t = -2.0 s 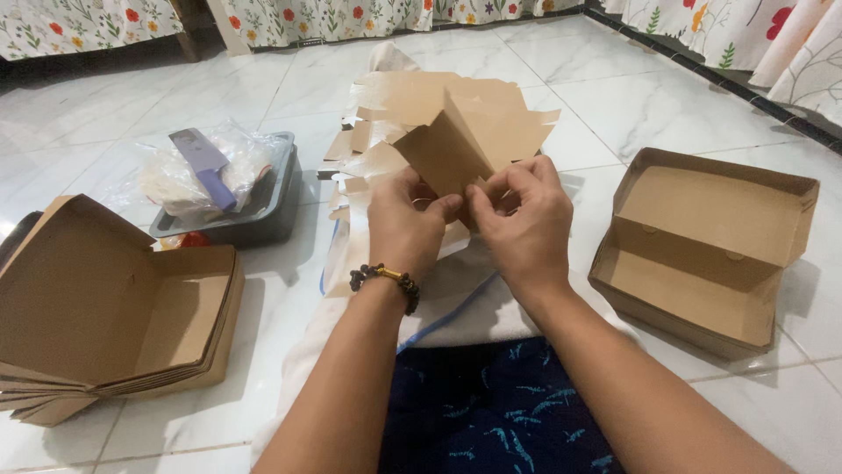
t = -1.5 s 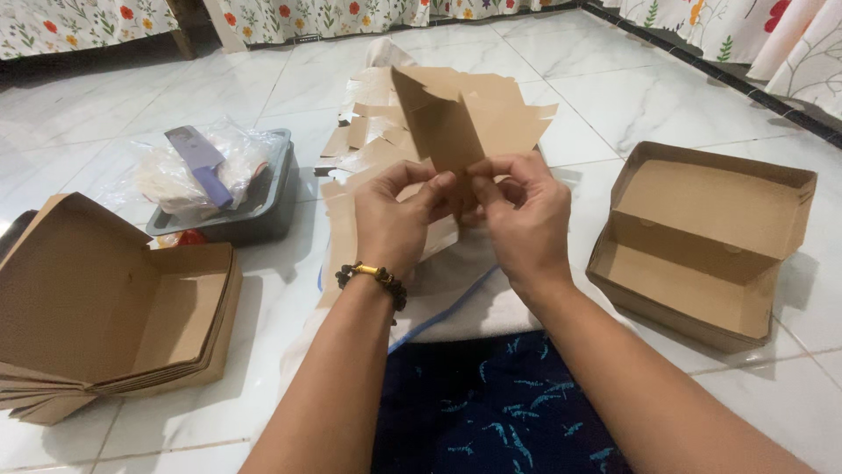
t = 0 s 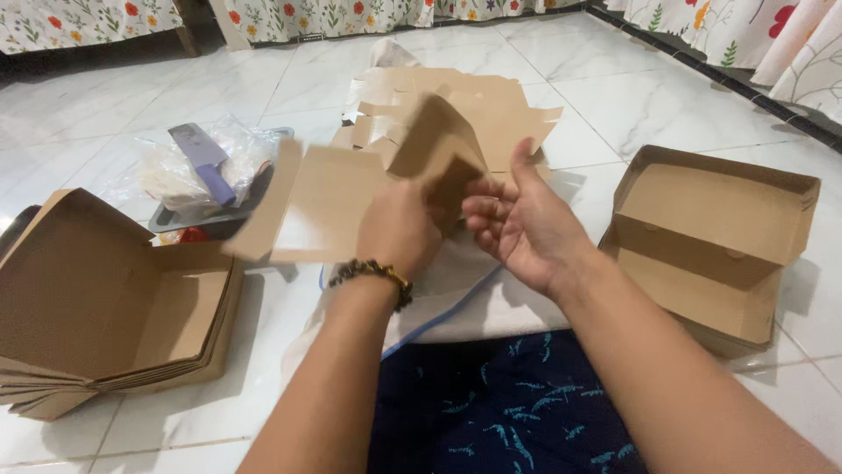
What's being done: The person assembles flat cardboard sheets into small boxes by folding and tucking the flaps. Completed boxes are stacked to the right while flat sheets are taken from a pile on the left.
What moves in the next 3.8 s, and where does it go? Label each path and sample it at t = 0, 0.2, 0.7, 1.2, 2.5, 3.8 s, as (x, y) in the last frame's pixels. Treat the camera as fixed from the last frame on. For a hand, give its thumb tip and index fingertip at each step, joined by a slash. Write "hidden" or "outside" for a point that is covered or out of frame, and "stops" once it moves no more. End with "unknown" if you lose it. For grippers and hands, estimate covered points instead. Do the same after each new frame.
brown cardboard clamshell box: (382, 184) (390, 194) (413, 189) (410, 190) (440, 199) (372, 207)
left hand: (434, 208)/(439, 180) (447, 222)/(448, 202) (446, 201)/(443, 194) (441, 203)/(439, 201) (444, 151)/(445, 152) (429, 234)/(420, 227)
right hand: (523, 154)/(487, 200) (491, 174)/(480, 191) (468, 189)/(481, 192) (471, 195)/(494, 199) (482, 163)/(487, 121) (449, 217)/(451, 203)

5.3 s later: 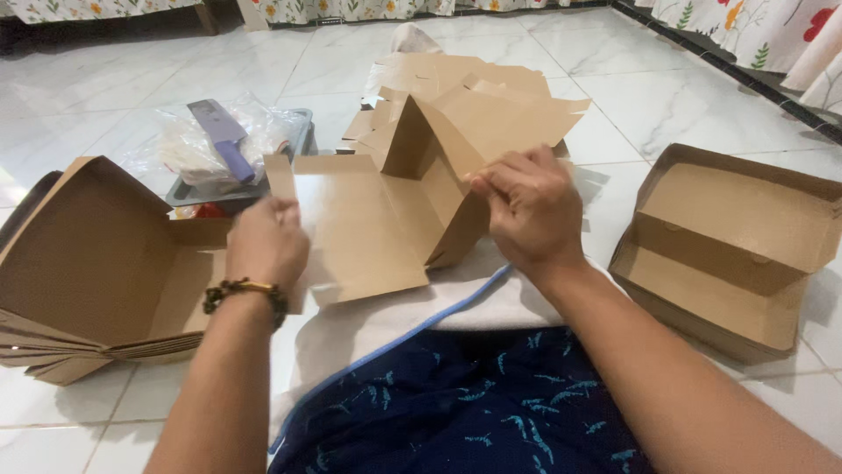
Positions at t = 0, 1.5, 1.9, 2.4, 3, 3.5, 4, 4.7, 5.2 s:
brown cardboard clamshell box: (392, 208) (377, 122) (361, 125) (452, 99) (375, 126) (349, 133) (353, 135) (380, 137) (378, 136)
left hand: (310, 215)/(304, 207) (206, 147)/(263, 150) (266, 140)/(266, 121) (470, 129)/(463, 105) (448, 145)/(440, 129) (432, 151)/(438, 145) (462, 160)/(459, 154) (453, 167)/(449, 165) (466, 169)/(463, 158)
right hand: (473, 182)/(466, 177) (452, 198)/(490, 125) (453, 229)/(484, 159) (481, 187)/(502, 126) (476, 174)/(472, 168) (474, 155)/(472, 152) (481, 152)/(481, 153) (475, 169)/(477, 163) (488, 165)/(496, 169)

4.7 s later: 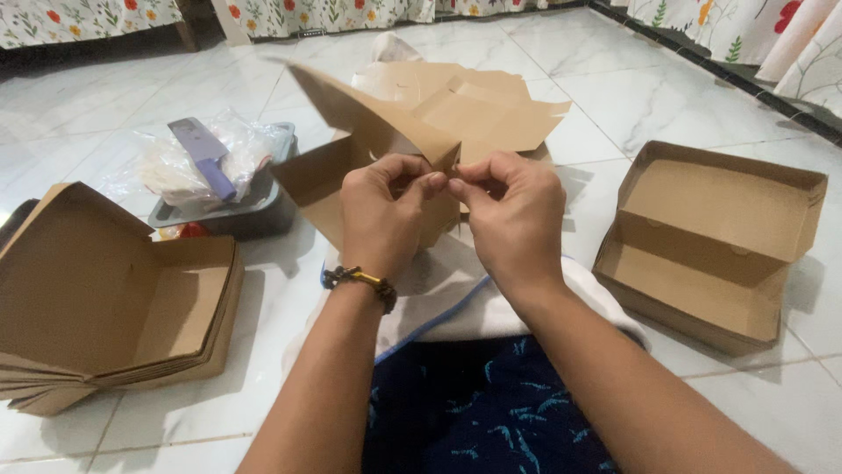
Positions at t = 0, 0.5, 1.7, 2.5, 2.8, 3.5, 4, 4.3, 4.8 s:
brown cardboard clamshell box: (362, 147) (360, 147) (393, 158) (407, 165) (415, 170) (373, 172) (414, 157) (415, 178) (412, 186)
left hand: (437, 175)/(433, 173) (451, 176)/(447, 165) (450, 162)/(448, 162) (455, 159)/(452, 175) (438, 143)/(438, 153) (465, 118)/(462, 140) (410, 255)/(408, 246) (355, 259)/(364, 257) (394, 246)/(399, 248)
right hand: (458, 176)/(460, 170) (471, 171)/(480, 175) (464, 168)/(454, 153) (470, 156)/(455, 149) (455, 172)/(446, 153) (440, 221)/(435, 226) (554, 178)/(502, 197) (528, 206)/(495, 215) (495, 224)/(481, 230)

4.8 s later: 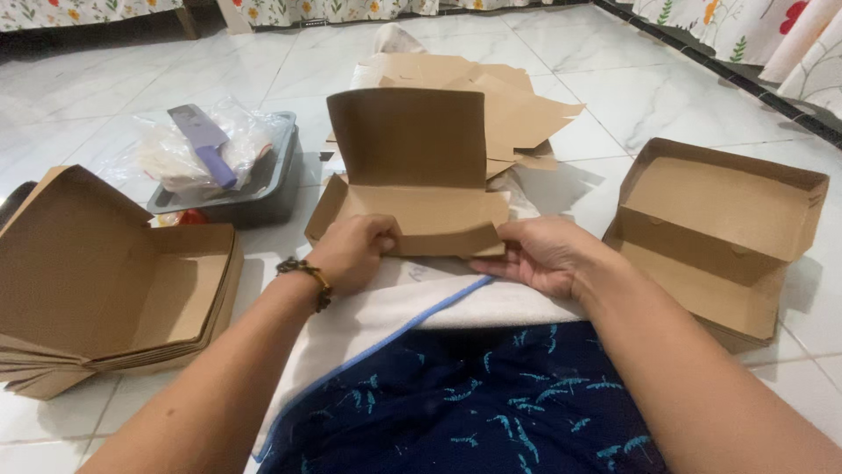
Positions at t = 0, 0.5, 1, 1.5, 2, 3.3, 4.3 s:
brown cardboard clamshell box: (412, 182) (405, 173) (421, 151) (410, 147) (398, 138) (413, 151) (369, 187)
left hand: (393, 241)/(398, 243) (467, 237)/(459, 243) (454, 218)/(452, 216) (455, 232)/(444, 234) (459, 232)/(447, 241) (454, 246)/(450, 238) (487, 202)/(481, 213)
right hand: (494, 221)/(480, 226) (493, 222)/(477, 228) (479, 228)/(473, 228) (466, 231)/(466, 236) (461, 229)/(461, 236) (467, 246)/(467, 239) (500, 200)/(490, 197)

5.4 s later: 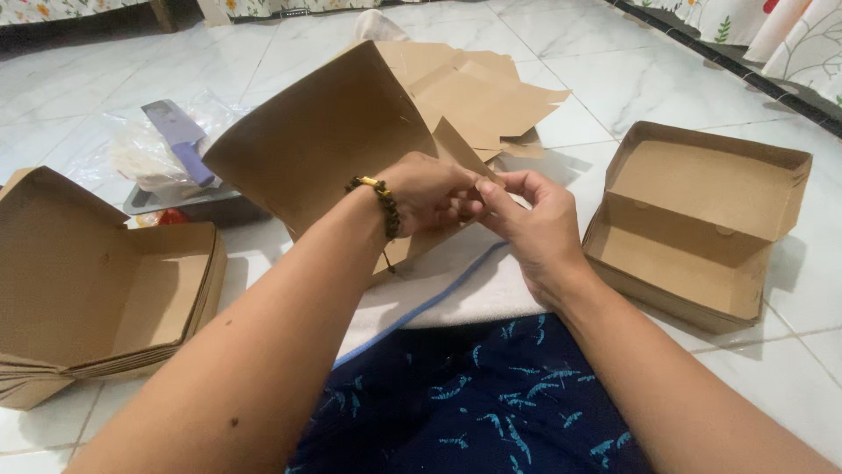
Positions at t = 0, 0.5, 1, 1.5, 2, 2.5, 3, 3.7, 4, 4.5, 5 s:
brown cardboard clamshell box: (349, 165) (347, 159) (345, 198) (324, 218) (358, 245) (430, 255) (439, 264) (437, 234) (446, 254) (446, 266) (425, 239)
left hand: (488, 181)/(485, 189) (484, 186)/(485, 187) (452, 187)/(450, 186) (355, 164)/(353, 157) (331, 165)/(339, 189) (345, 209)/(360, 223) (352, 194)/(360, 216) (328, 210)/(358, 172) (340, 203)/(368, 181) (375, 183)/(357, 203) (295, 97)/(343, 128)
right hand: (484, 184)/(484, 187) (483, 186)/(477, 185) (474, 196)/(467, 197) (422, 221)/(422, 186) (463, 191)/(428, 169) (481, 170)/(439, 158) (469, 189)/(444, 180) (507, 161)/(498, 142) (495, 156)/(492, 174) (468, 175)/(475, 179) (511, 144)/(519, 158)

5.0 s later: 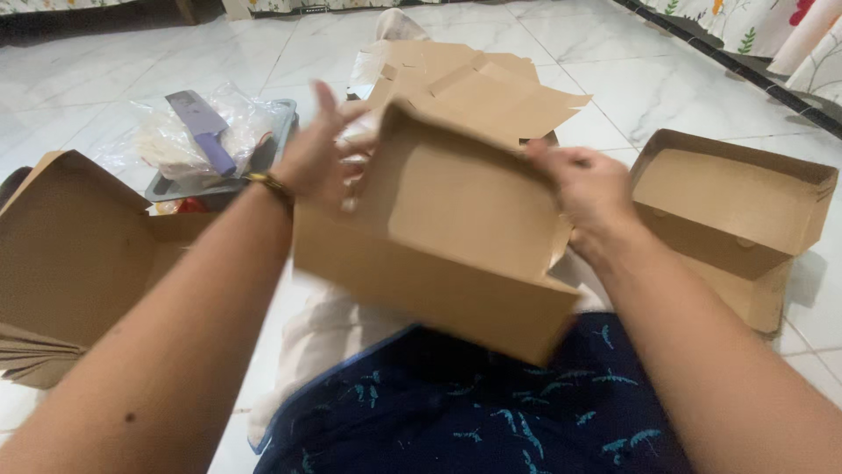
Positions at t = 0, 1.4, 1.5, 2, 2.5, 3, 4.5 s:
brown cardboard clamshell box: (441, 237) (411, 165) (417, 159) (391, 121) (421, 163) (439, 181) (702, 191)
left hand: (320, 91)/(364, 123) (327, 160)/(395, 139) (342, 151)/(408, 139) (289, 75)/(316, 59) (316, 141)/(363, 143) (320, 149)/(364, 144) (578, 179)/(571, 212)
right hand: (532, 146)/(539, 160) (456, 167)/(447, 193) (462, 171)/(462, 195) (459, 109)/(480, 139) (462, 130)/(474, 154) (447, 125)/(465, 142) (672, 262)/(636, 242)

